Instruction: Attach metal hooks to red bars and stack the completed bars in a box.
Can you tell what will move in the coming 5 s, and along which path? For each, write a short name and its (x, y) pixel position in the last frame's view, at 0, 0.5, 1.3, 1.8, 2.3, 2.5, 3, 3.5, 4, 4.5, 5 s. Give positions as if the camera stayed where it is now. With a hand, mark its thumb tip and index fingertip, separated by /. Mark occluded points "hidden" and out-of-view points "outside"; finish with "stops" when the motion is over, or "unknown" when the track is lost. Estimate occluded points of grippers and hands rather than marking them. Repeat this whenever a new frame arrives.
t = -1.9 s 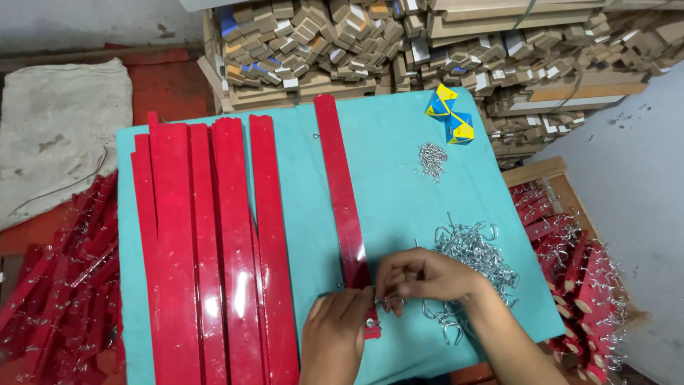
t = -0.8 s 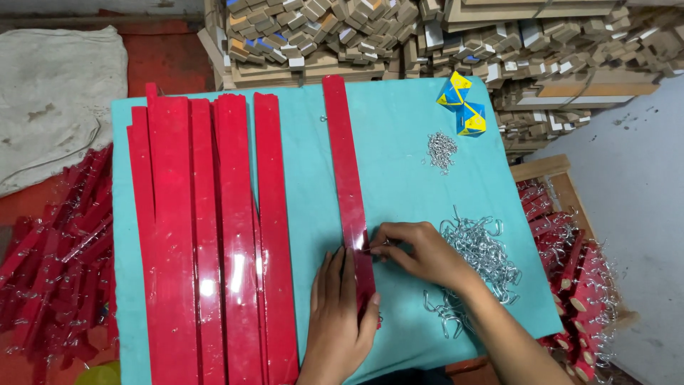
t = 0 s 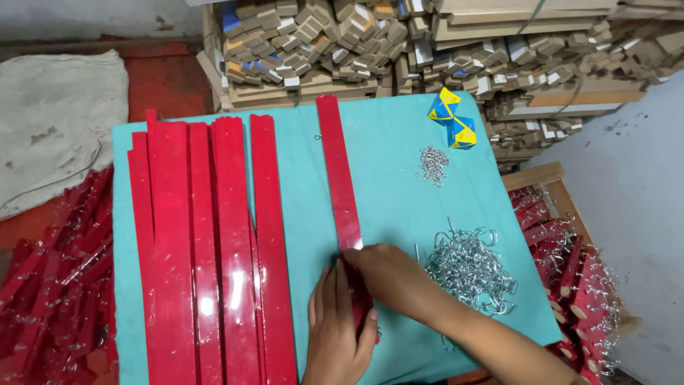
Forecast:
red wooden bar: (346, 217) (346, 215) (346, 218) (349, 216) (344, 209) (344, 207) (343, 212) (348, 208) (351, 216) (344, 210) (336, 193)
metal hook: hidden hidden (400, 298) (383, 221) (362, 202) (362, 200) (345, 206) stops
metal hook: hidden hidden hidden hidden hidden hidden hidden hidden hidden (383, 240) (381, 190)
left hand: (374, 310)/(343, 266) (370, 310)/(340, 265) (371, 297)/(372, 301) (373, 285)/(352, 245) (385, 291)/(362, 247) (385, 292)/(363, 247) (385, 296)/(362, 251) (378, 292)/(359, 249) (384, 299)/(369, 258) (379, 258)/(383, 262) (364, 215)/(361, 206)
right hand: (364, 273)/(359, 276) (410, 243)/(410, 226) (391, 287)/(390, 273) (373, 224)/(372, 225) (356, 202)/(358, 205) (356, 202)/(358, 204) (357, 207)/(356, 210) (402, 282)/(414, 259) (416, 295)/(418, 298) (378, 227)/(386, 249) (364, 205)/(364, 203)

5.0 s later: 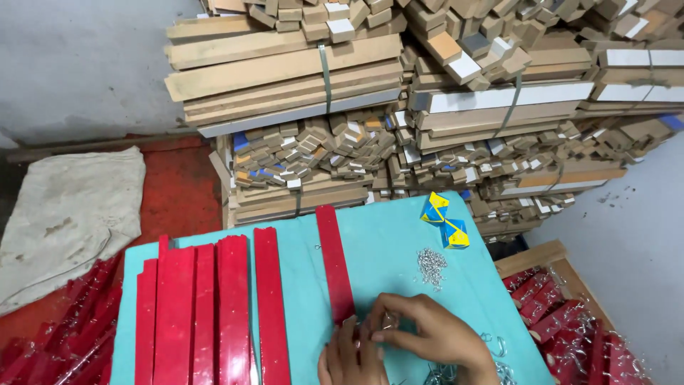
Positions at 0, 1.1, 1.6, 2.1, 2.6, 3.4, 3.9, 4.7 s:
red wooden bar: (343, 311) (353, 317) (352, 316) (353, 320) (355, 334) (353, 338) (353, 336) (352, 330)
metal hook: (387, 321) (354, 262) (345, 255) (342, 255) (347, 265) stops
metal hook: hidden hidden hidden hidden outside (402, 285) (394, 243) (342, 213)
left hand: (372, 337)/(368, 324) (402, 379)/(369, 331) (370, 359)/(369, 332) (367, 358)/(367, 332) outside/(373, 355) outside outside/(382, 383) outside/(381, 382)
right hand: (371, 335)/(371, 331) (351, 260)/(353, 263) (351, 257)/(349, 260) (348, 283)/(339, 243) outside (410, 288)/(405, 285) (387, 256)/(386, 248) (340, 217)/(344, 216)

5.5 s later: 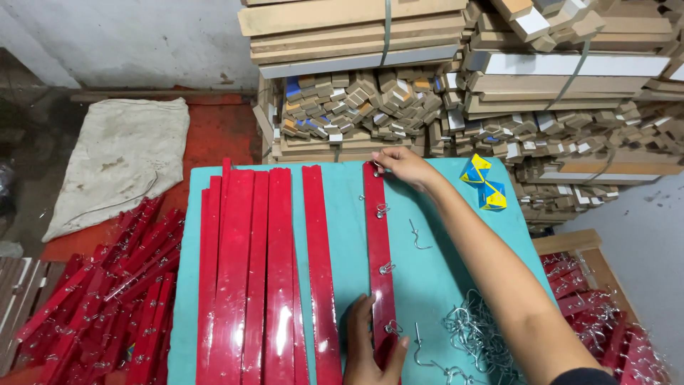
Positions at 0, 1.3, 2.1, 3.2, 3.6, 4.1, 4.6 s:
red wooden bar: (382, 273) (387, 272) (584, 296) (618, 319) (594, 328) (598, 325) (621, 305)
metal hook: (392, 327) hidden (529, 335) hidden hidden hidden hidden
metal hook: (387, 268) (389, 268) (563, 286) (603, 325) (595, 329) (600, 327) hidden
metal hook: (382, 211) (386, 205) (635, 245) hidden hidden hidden hidden
metal hook: (377, 169) (385, 162) outside hidden hidden hidden hidden
left hand: (407, 338)/(373, 300) (405, 316)/(377, 283) (490, 371)/(481, 292) (623, 333)/(601, 327) (584, 355)/(570, 344) (596, 347)/(592, 346) (631, 350)/(625, 311)
right hand: (372, 152)/(381, 171) (393, 188)/(403, 156) (675, 261)/(640, 251) (639, 299)/(631, 301) (619, 325)/(612, 324) (611, 318)/(619, 311) (618, 304)/(619, 286)

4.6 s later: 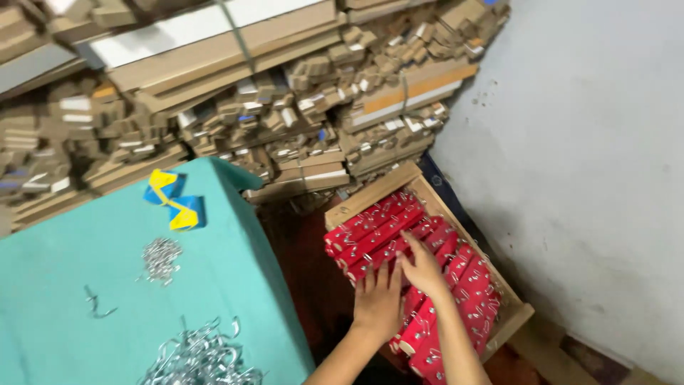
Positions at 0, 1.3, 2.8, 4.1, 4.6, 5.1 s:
small metal screw eye: hidden hidden hidden (5, 276) (15, 275) (20, 277)
left hand: (406, 300)/(397, 262) outside outside outside outside outside
right hand: (398, 252)/(401, 231) outside/(68, 381) (177, 267)/(173, 268) (2, 279)/(6, 275) (14, 274)/(22, 275) (19, 274)/(28, 276)

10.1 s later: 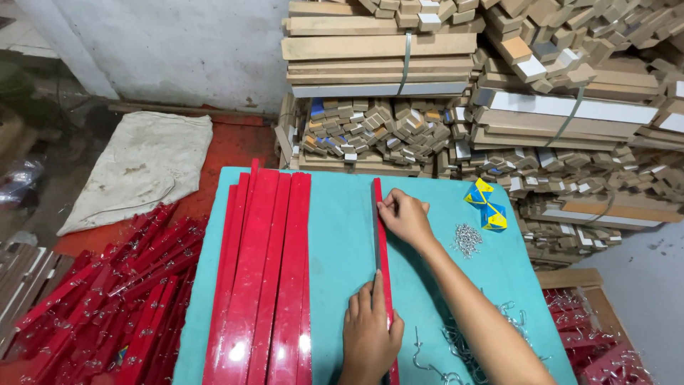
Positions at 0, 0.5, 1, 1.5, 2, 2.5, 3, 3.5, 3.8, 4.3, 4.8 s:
red wooden bar: (385, 280) (384, 278) (384, 279) (384, 279) (384, 278) (385, 282) (387, 284) (387, 284) (387, 284) (389, 285) (398, 289)
left hand: (395, 314)/(378, 272) (397, 313)/(378, 274) (395, 314)/(378, 275) (394, 314)/(378, 273) (395, 313)/(380, 275) (396, 314)/(379, 273) (396, 315)/(381, 274) (396, 316)/(381, 275) (397, 316)/(381, 275) (397, 317)/(382, 276) (389, 296)/(351, 253)
right hand: (381, 205)/(387, 211) (378, 209)/(390, 211) (382, 205)/(376, 200) (379, 207)/(386, 213) (379, 210)/(383, 211) (379, 209)/(381, 209) (379, 207)/(391, 212) (385, 210)/(381, 206) (379, 212)/(389, 211) (382, 208)/(387, 218) (451, 240)/(452, 239)

